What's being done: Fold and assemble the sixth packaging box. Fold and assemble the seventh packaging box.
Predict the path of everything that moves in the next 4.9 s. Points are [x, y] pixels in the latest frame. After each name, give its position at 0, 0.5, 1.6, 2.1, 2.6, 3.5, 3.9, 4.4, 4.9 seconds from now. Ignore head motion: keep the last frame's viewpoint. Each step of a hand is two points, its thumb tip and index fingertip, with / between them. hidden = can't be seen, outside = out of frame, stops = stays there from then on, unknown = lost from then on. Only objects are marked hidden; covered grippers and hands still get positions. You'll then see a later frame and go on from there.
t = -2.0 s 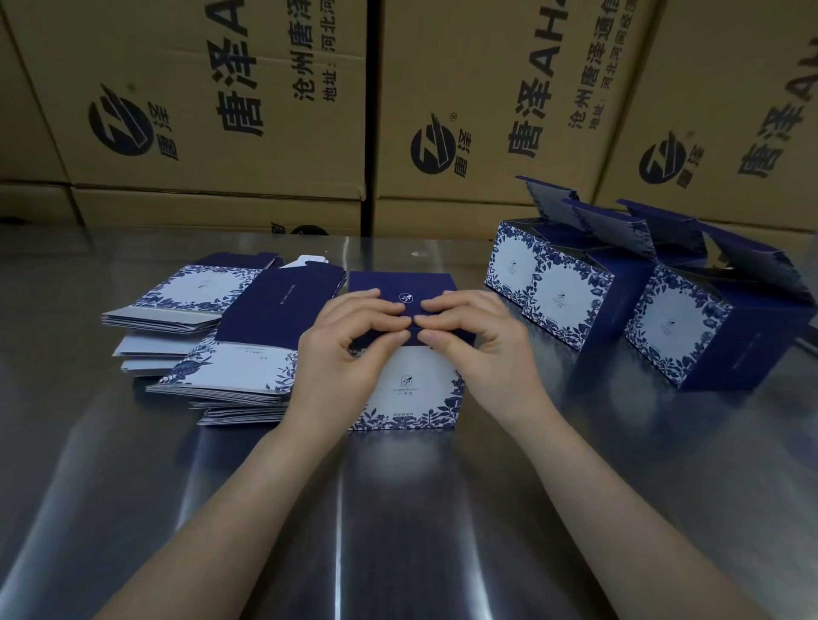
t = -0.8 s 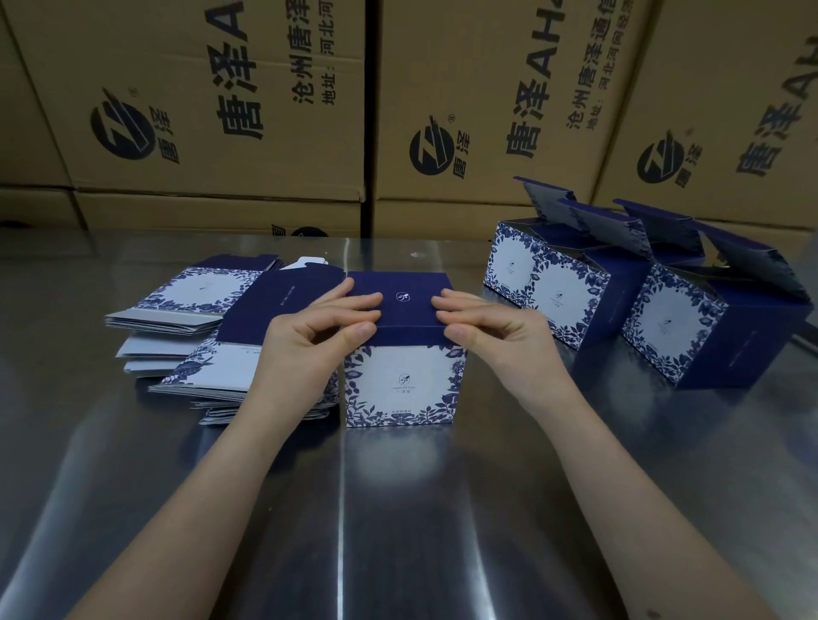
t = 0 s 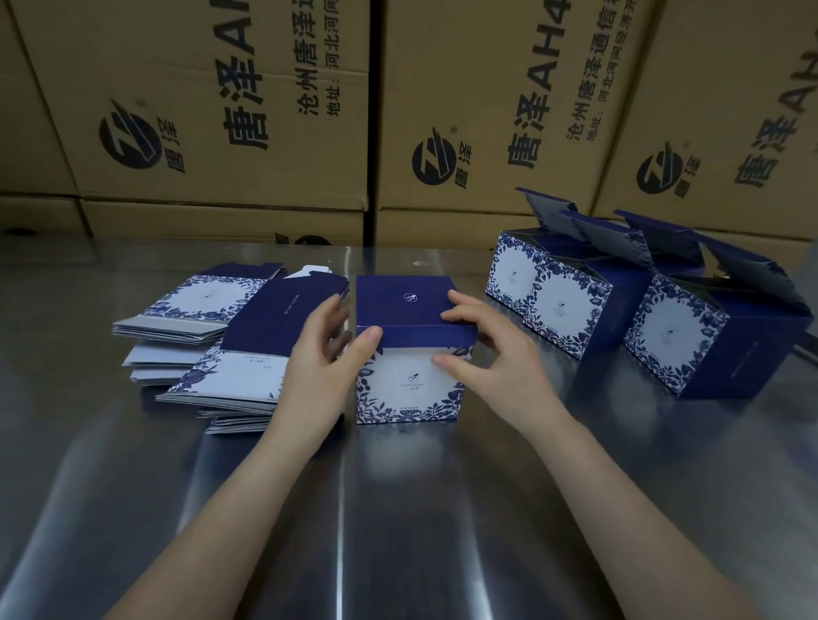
navy and white floral packaging box: [410, 348] [409, 340] [522, 288] [528, 280] stops
navy and white floral packaging box: [266, 335] [266, 335] [266, 335] [266, 335] [274, 326] [285, 310] [358, 318] [408, 297] [395, 255]
left hand: [372, 330]/[350, 292] [384, 333]/[377, 312] [417, 395]/[428, 393] [417, 390]/[429, 387] [308, 352]/[283, 321] [333, 332]/[332, 337] [395, 388]/[390, 391] [394, 354]/[396, 357] [324, 299]/[264, 256]
right hand: [436, 357]/[442, 315] [431, 359]/[441, 306] [531, 301]/[552, 264] [536, 297]/[557, 246] [434, 362]/[421, 359] [408, 337]/[402, 332] [412, 316]/[393, 313] [467, 319]/[455, 297] [486, 305]/[471, 285]

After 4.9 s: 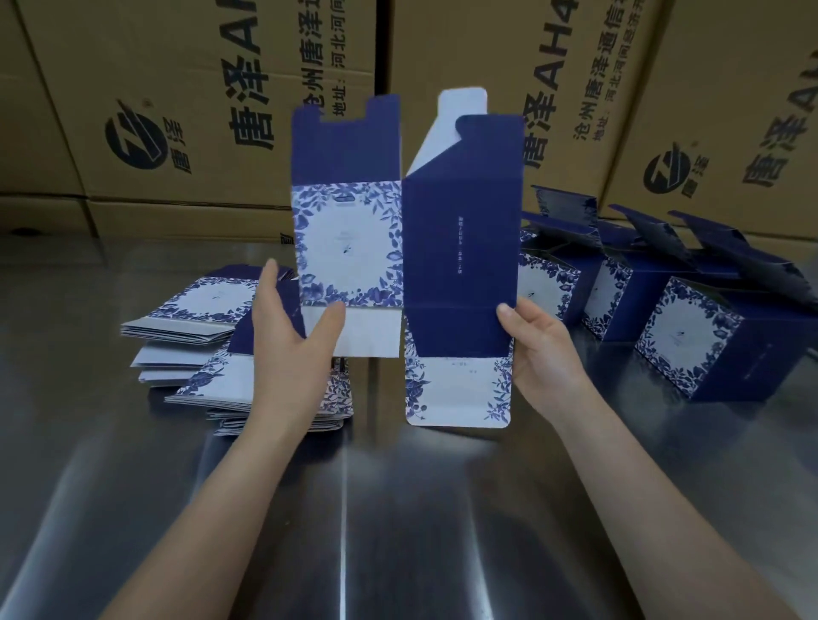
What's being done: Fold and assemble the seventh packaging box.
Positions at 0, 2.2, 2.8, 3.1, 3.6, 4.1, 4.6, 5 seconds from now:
navy and white floral packaging box: [406, 256] [354, 317] [347, 325] [364, 311] [391, 277] [430, 250] [430, 269] [430, 275]
right hand: [497, 306]/[481, 286] [394, 344]/[400, 289] [378, 352]/[380, 303] [385, 347]/[400, 289] [419, 359]/[457, 248] [481, 301]/[481, 255] [493, 291]/[481, 258] [495, 293]/[512, 239]

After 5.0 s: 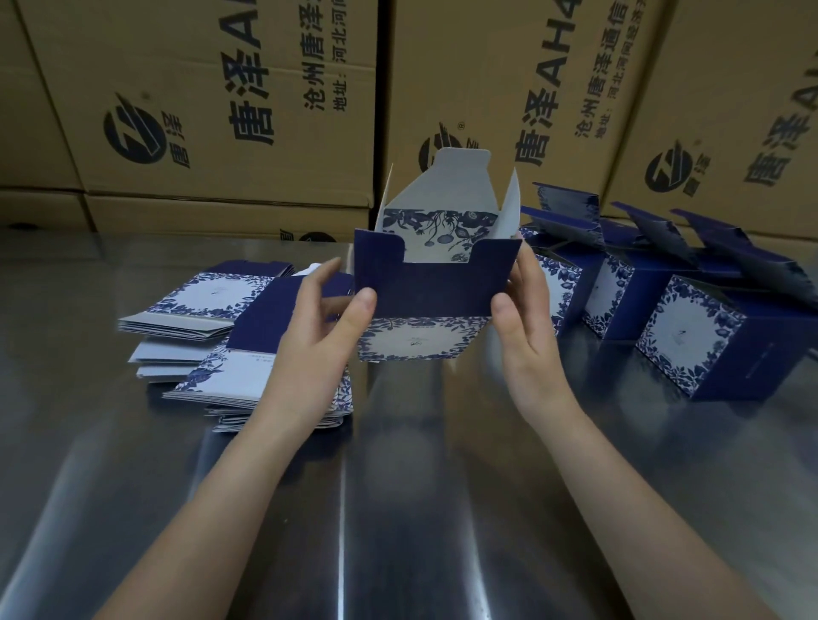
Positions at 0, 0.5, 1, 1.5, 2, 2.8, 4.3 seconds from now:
navy and white floral packaging box: [432, 271] [436, 285] [430, 292] [425, 297] [425, 297] [428, 304] [431, 318]
left hand: [368, 291]/[349, 254] [389, 322]/[375, 228] [391, 322]/[360, 260] [385, 329]/[365, 260] [372, 330]/[353, 256] [370, 332]/[385, 269] [392, 334]/[400, 288]
right hand: [497, 289]/[515, 235] [507, 291]/[508, 231] [496, 296]/[515, 248] [474, 305]/[528, 237] [471, 306]/[497, 247] [476, 324]/[485, 247] [454, 314]/[464, 247]

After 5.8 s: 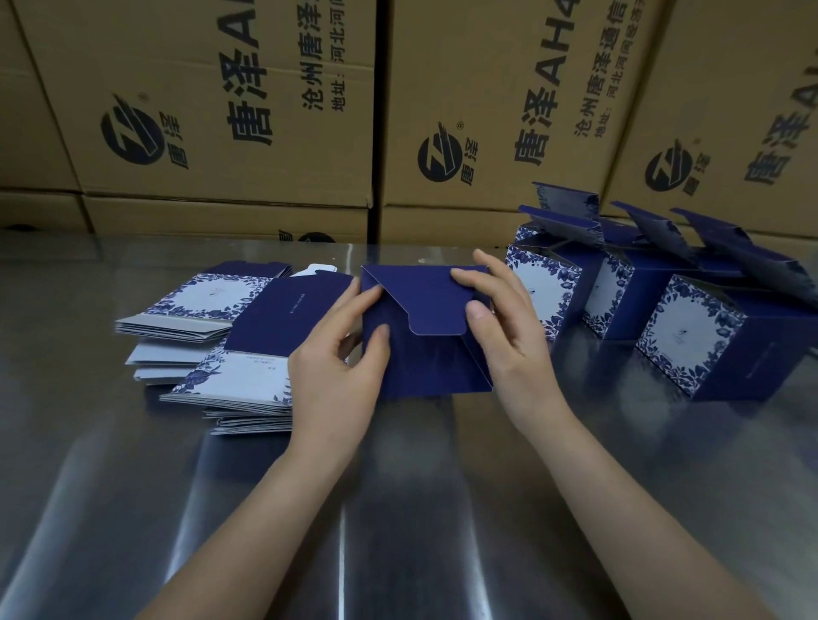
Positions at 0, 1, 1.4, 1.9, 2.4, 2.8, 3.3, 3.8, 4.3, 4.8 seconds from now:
navy and white floral packaging box: [426, 329] [428, 322] [426, 321] [427, 316] [423, 324] [425, 324] [426, 319] [425, 319] [425, 303] [428, 290]
left hand: [381, 329]/[381, 282] [372, 314]/[361, 279] [375, 314]/[364, 276] [402, 323]/[374, 275] [402, 337]/[362, 277] [397, 334]/[355, 273] [401, 334]/[355, 271] [391, 325]/[354, 270] [360, 296]/[365, 314] [416, 371]/[387, 287]
right hand: [467, 305]/[451, 275] [472, 305]/[493, 252] [486, 301]/[467, 262] [441, 322]/[473, 254] [432, 328]/[477, 253] [430, 328]/[484, 262] [432, 328]/[487, 278] [443, 315]/[483, 262] [482, 297]/[487, 311] [443, 319]/[477, 265]

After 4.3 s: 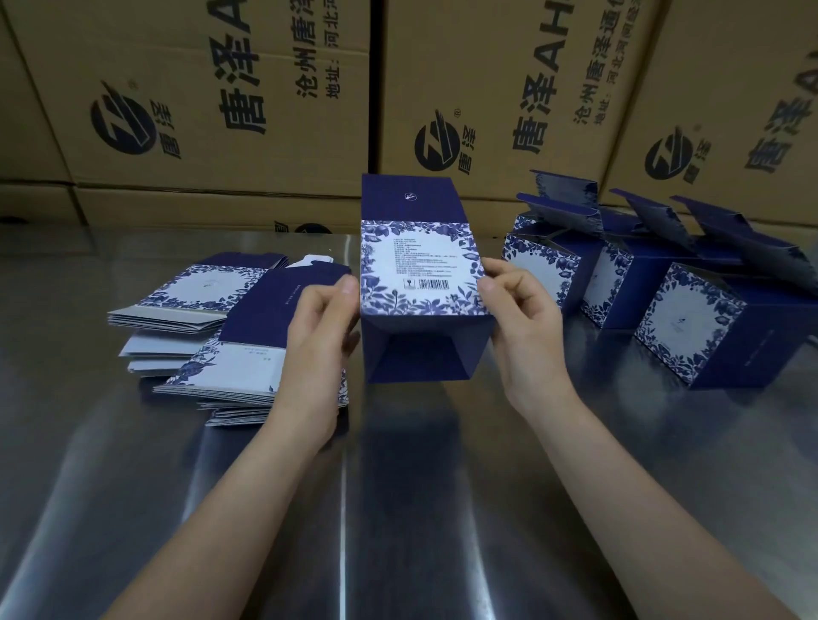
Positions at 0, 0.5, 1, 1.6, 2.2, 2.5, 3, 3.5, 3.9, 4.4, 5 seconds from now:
navy and white floral packaging box: [421, 291] [424, 279] [434, 282] [417, 287] [433, 292] [428, 296] [421, 298] stops
left hand: [354, 285]/[360, 303] [412, 361]/[383, 276] [376, 319]/[368, 271] [364, 306]/[349, 283] [417, 346]/[378, 292] [393, 328]/[366, 283] [370, 339]/[362, 279] [371, 336]/[362, 279] [364, 329]/[368, 296] [370, 339]/[362, 288] [362, 343]/[354, 289]
right hand: [479, 285]/[484, 300] [440, 308]/[473, 252] [455, 325]/[492, 247] [479, 305]/[474, 273] [502, 278]/[488, 263] [491, 285]/[477, 263] [515, 319]/[479, 322] [417, 313]/[395, 294] [396, 343]/[400, 350] [400, 328]/[395, 325] [384, 342]/[387, 355]

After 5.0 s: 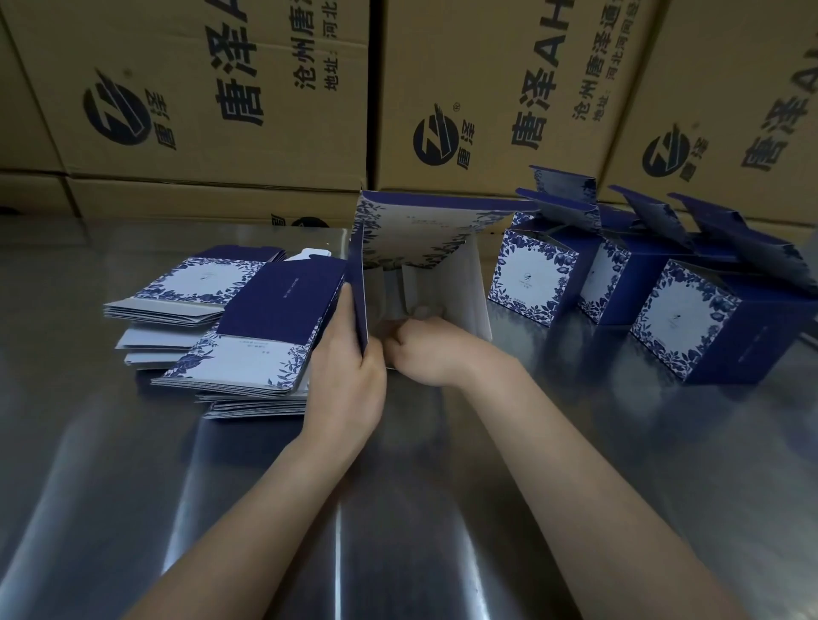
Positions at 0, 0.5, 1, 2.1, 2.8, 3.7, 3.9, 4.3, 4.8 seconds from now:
left hand: [362, 337]/[353, 283] [362, 338]/[350, 280] [363, 341]/[359, 283] [366, 335]/[356, 275] [364, 338]/[362, 305] [377, 334]/[368, 285] [383, 333]/[374, 284] [379, 332]/[372, 277] [377, 332]/[368, 308]
right hand: [383, 336]/[386, 349] [380, 338]/[385, 359] [400, 325]/[412, 349] [392, 328]/[391, 333] [401, 297]/[393, 297] [386, 302]/[377, 293] [382, 301]/[381, 296] [376, 310]/[382, 303] [386, 331]/[392, 328]

